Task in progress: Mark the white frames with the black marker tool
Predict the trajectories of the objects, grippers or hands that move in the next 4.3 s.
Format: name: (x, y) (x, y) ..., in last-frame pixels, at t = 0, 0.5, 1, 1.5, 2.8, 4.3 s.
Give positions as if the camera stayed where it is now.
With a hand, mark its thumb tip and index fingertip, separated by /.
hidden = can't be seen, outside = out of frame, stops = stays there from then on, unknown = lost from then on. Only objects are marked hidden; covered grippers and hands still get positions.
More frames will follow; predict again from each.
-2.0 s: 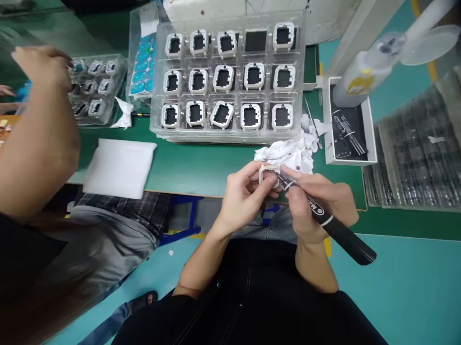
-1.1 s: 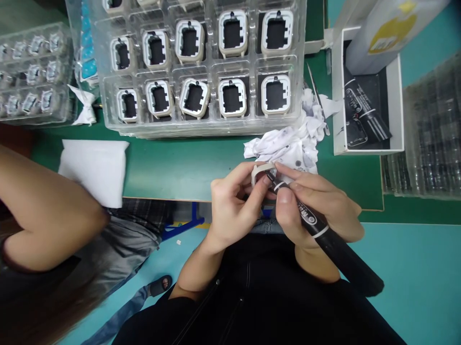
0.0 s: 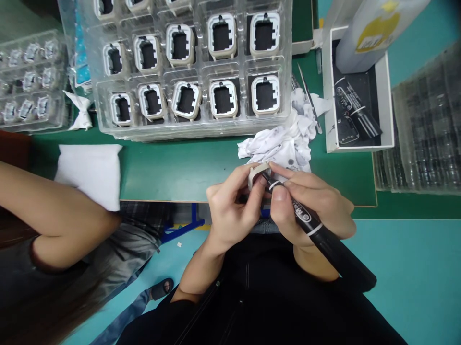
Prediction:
right hand: (273, 184)/(272, 193) (275, 185)/(274, 195) (275, 185)/(274, 191) (271, 184)/(271, 190) (277, 182)/(276, 190) (272, 185)/(264, 186)

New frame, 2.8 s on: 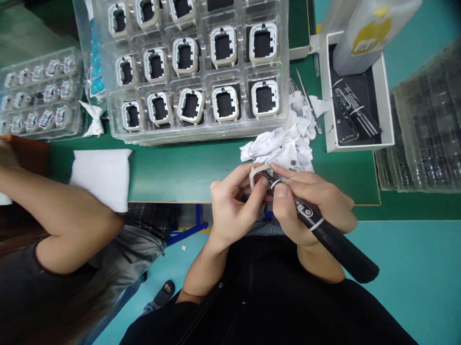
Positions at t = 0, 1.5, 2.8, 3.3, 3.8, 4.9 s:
right hand: (278, 181)/(276, 188) (273, 184)/(265, 185) unknown

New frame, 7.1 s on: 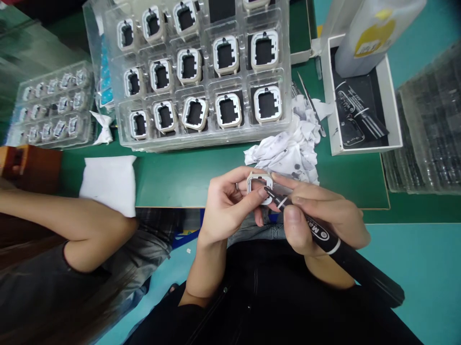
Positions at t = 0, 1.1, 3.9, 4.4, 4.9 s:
black marker: (333, 246) hidden hidden hidden (353, 243)
white square watch frame: (259, 188) (259, 186) hidden hidden (217, 4)
white square watch frame: (256, 3) (256, 3) hidden hidden (235, 168)

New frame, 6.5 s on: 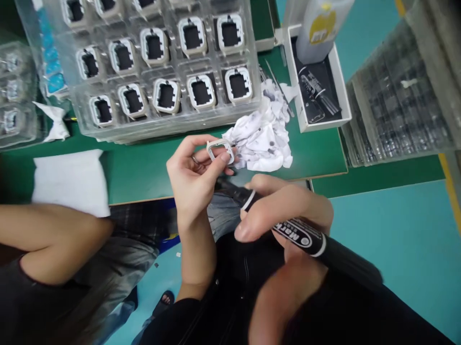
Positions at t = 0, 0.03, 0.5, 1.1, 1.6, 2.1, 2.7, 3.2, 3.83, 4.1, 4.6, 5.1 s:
black marker: hidden hidden hidden (316, 176) (308, 174) (293, 170) (285, 169) (302, 162) (288, 170) (281, 175) (267, 187) (266, 183)
left hand: (239, 149)/(222, 144) (240, 149)/(222, 145) (238, 153)/(220, 145) (240, 153)/(223, 144) (237, 154)/(223, 143) (237, 153)/(224, 142) (239, 152)/(225, 143) (239, 153)/(224, 143) (235, 153)/(225, 144) (234, 152)/(225, 143) (237, 154)/(230, 147) (233, 152)/(233, 147)

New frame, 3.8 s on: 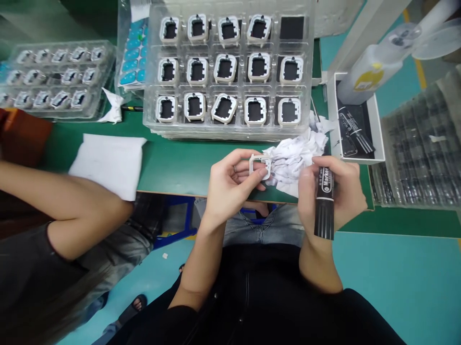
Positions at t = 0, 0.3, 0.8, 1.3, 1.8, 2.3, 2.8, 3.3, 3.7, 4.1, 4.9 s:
black marker: (325, 196) (319, 200) (307, 208) (306, 205) (306, 206) (302, 207) (304, 207) stops
left hand: (272, 170)/(261, 159) (272, 169)/(262, 158) (274, 171)/(267, 163) (268, 168)/(269, 163) (268, 168)/(269, 165) (269, 170)/(269, 166) (270, 170)/(269, 167) stops

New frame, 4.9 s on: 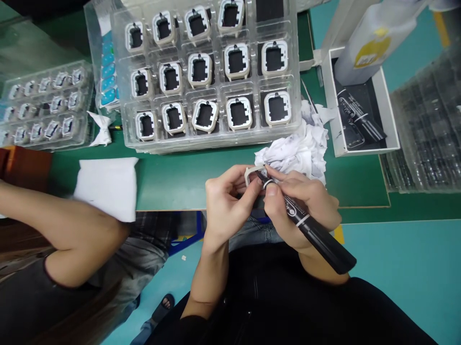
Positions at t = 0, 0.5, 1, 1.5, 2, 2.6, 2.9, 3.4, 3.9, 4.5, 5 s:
black marker: (305, 221) (308, 220) (307, 222) (311, 224) (307, 222) (310, 223) (318, 222) (309, 223) (308, 224) (309, 239) (305, 239)
right hand: (265, 188)/(272, 192) (266, 187)/(274, 192) (270, 185)/(275, 193) (269, 189)/(275, 195) (267, 188)/(274, 192) (269, 187)/(273, 193) (273, 189)/(282, 197) (271, 187)/(275, 192) (267, 190)/(273, 193) (271, 198)/(272, 212) (268, 196)/(272, 216)

